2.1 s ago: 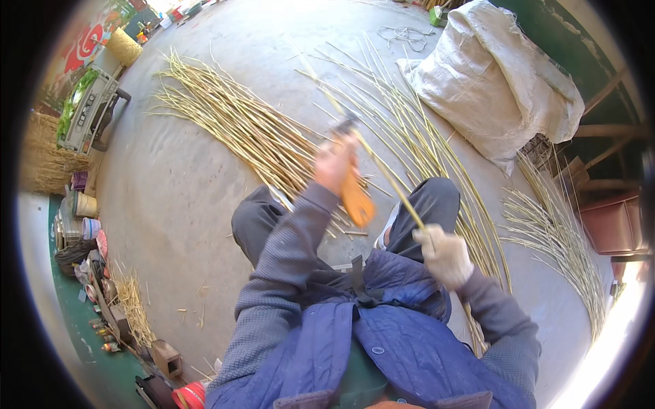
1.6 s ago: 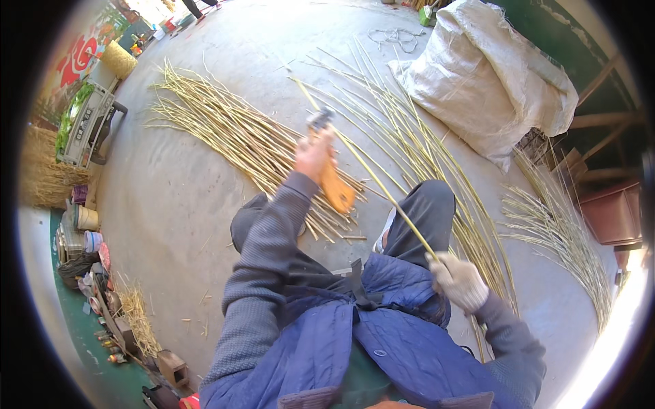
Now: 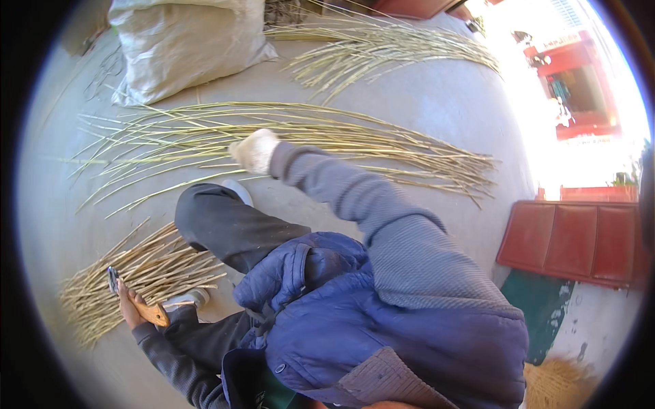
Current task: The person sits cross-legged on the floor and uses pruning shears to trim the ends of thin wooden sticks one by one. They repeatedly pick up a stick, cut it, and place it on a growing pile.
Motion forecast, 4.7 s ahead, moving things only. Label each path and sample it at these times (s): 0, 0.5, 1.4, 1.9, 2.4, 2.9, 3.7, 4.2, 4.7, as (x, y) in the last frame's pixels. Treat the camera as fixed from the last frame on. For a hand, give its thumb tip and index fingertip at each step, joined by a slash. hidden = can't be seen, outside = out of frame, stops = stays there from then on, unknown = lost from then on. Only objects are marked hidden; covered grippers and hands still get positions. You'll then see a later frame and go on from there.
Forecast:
wooden-handled cutting tool: (137, 302) (145, 294) (149, 343) (144, 338) (148, 328) (150, 311) (161, 318) (223, 342) (223, 348)
thin wooden stick: hidden hidden (102, 281) (95, 279) hidden hidden hidden (66, 272) (70, 271)
left hand: (118, 282)/(122, 281) (128, 280)/(131, 277) (136, 333)/(142, 328) (133, 329)/(143, 325) (128, 315)/(136, 316) (127, 302)/(135, 303) (138, 306)/(146, 306) (228, 337)/(207, 314) (228, 344)/(214, 326)
right hand: (244, 156)/(240, 149) (195, 164)/(192, 163) (174, 216)/(177, 210) (173, 214)/(176, 211) (135, 228)/(141, 219) (218, 249)/(229, 240) (214, 261)/(225, 252) (80, 271)/(82, 271) (67, 298)/(69, 292)

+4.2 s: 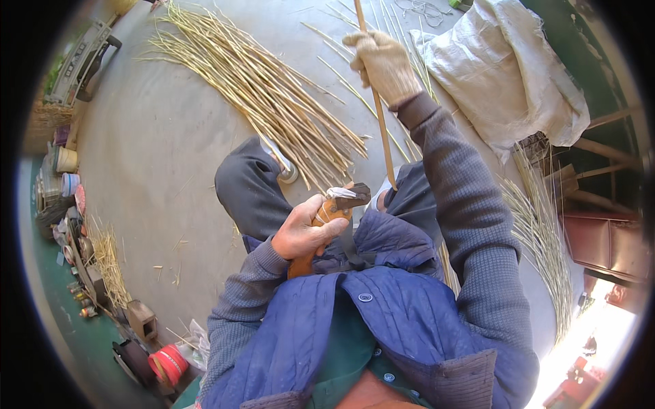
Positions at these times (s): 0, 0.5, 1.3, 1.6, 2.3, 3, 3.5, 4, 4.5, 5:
wooden-handled cutting tool: (325, 217) (316, 219) (303, 213) (280, 194) (334, 104) (360, 109) (300, 71) (324, 98) (352, 112) (287, 70)
thin wooden stick: (362, 26) (353, 29) (348, 32) (352, 43) outside (438, 55) (458, 92) (507, 120) (579, 136) (501, 127)
left hand: (346, 223)/(347, 194) (337, 224)/(336, 204) (325, 225)/(313, 207) (306, 200)/(294, 187) (352, 69)/(343, 75) (373, 76)/(369, 84) (309, 42)/(309, 47) (330, 61)/(327, 75) (365, 76)/(361, 84) (292, 39)/(293, 45)
right hand: (362, 44)/(349, 44) (341, 23)/(329, 24) (334, 41)/(312, 49) outside (364, 110)/(367, 106) (409, 138)/(401, 146) (457, 270)/(457, 268) (418, 191)/(424, 191) (435, 210)/(431, 204) (440, 254)/(440, 247)

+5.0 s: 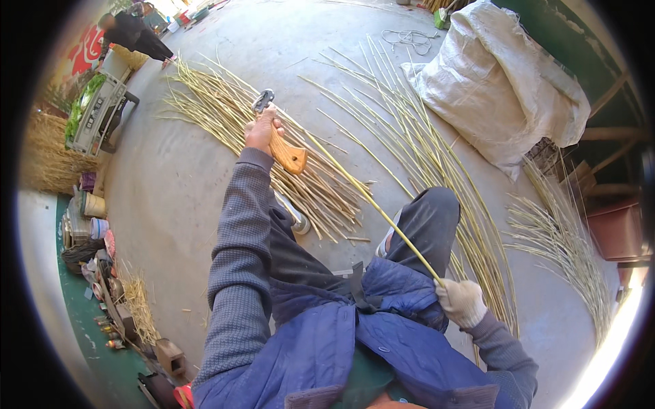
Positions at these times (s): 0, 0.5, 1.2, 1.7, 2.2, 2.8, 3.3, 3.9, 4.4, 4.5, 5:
wooden-handled cutting tool: (275, 136) (326, 168) (179, 157) (272, 165) (272, 171) (263, 191) (253, 193) (255, 187) (262, 187) (263, 186) (267, 191)
thin wooden stick: (368, 197) (387, 201) (432, 223) (459, 223) hidden hidden hidden hidden hidden hidden hidden
thin wooden stick: hidden hidden hidden hidden hidden hidden hidden (275, 117) (275, 117) (279, 115) (256, 101)
left hand: (274, 107)/(277, 113) (328, 134)/(330, 141) (177, 138)/(178, 140) (280, 140)/(281, 145) (279, 152)/(283, 154) (262, 164)/(266, 170) (253, 179)/(261, 183) (257, 175)/(264, 184) (266, 176)/(272, 186) (268, 175)/(274, 186) (272, 174)/(277, 181)
right hand: (438, 291)/(439, 285) (412, 251)/(418, 247) (483, 284)/(481, 275) (434, 205)/(434, 198) (403, 156)/(402, 154) (406, 106)/(419, 107) (356, 182)/(363, 179) (348, 177)/(352, 178) (336, 172)/(342, 173) (338, 175)/(344, 175) (321, 162)/(326, 165)

